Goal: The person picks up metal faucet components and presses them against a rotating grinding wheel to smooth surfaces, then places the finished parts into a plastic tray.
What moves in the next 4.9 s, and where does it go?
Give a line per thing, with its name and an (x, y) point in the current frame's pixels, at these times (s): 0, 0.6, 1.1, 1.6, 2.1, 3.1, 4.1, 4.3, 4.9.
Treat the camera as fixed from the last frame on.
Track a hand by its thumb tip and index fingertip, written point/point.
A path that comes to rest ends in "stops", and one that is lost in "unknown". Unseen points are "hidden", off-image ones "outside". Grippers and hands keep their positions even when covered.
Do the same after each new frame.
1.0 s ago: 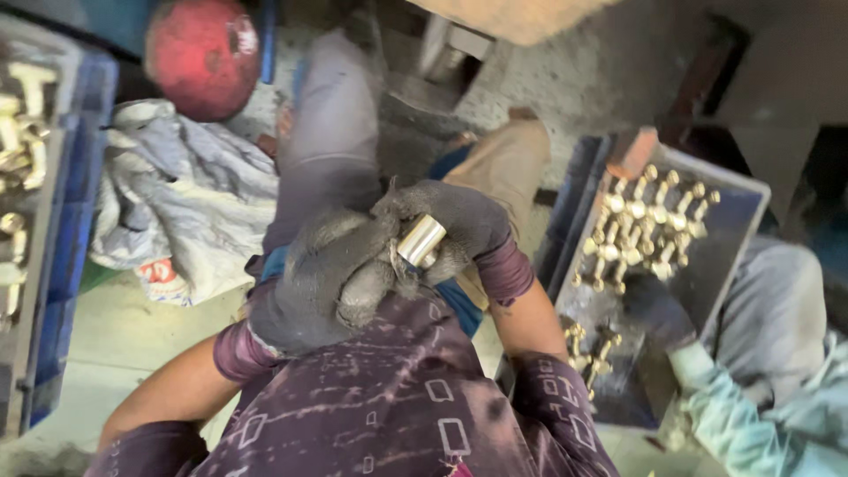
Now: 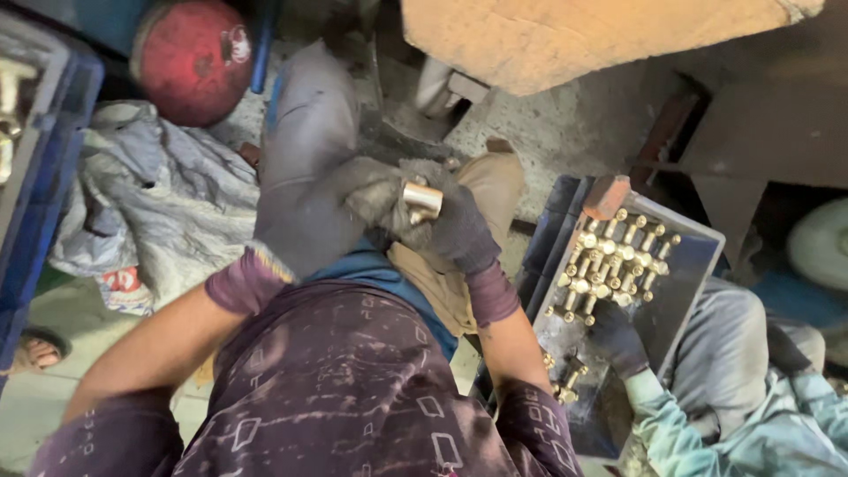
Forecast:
brass faucet component: (419, 207) (402, 159) (369, 177) (401, 172) (379, 162) (390, 165) (483, 309) (481, 315) (478, 294)
left hand: (382, 198)/(386, 179) (384, 124)/(392, 132) (378, 126)/(387, 139) (378, 132)/(391, 125) (380, 109)/(387, 123) (341, 127)/(352, 119) (481, 309)/(528, 278) (468, 317)/(524, 290) (494, 339)/(516, 276)
right hand: (410, 222)/(410, 174) (372, 177)/(398, 147) (363, 181)/(355, 169) (374, 203)/(380, 182) (356, 178)/(357, 158) (384, 165)/(370, 169) (418, 284)/(471, 260) (405, 287)/(468, 273) (421, 275)/(460, 259)

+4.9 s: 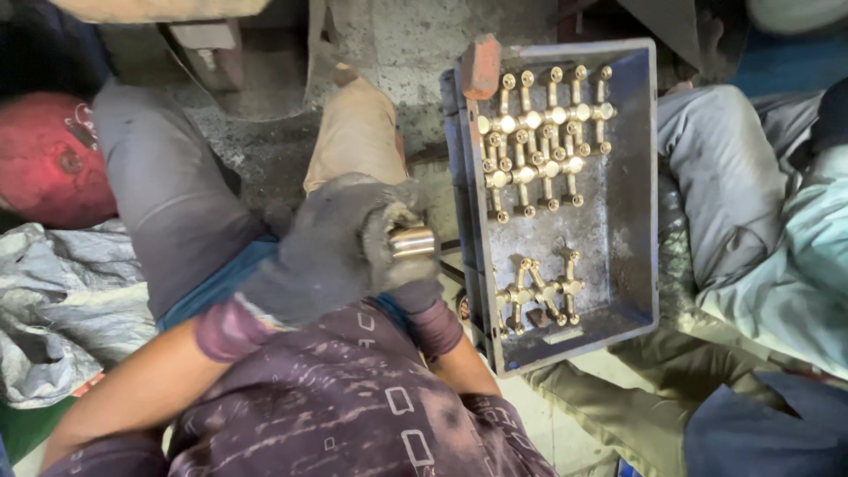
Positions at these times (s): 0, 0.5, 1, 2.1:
brass faucet component: (408, 236) (395, 253) (389, 233) (382, 240)
left hand: (416, 269)/(392, 200) (381, 263)/(373, 210) (363, 250)/(342, 190) (359, 249)/(357, 205)
right hand: (374, 247)/(389, 214) (406, 201)/(374, 194) (385, 228)/(361, 203) (388, 220)/(376, 197)

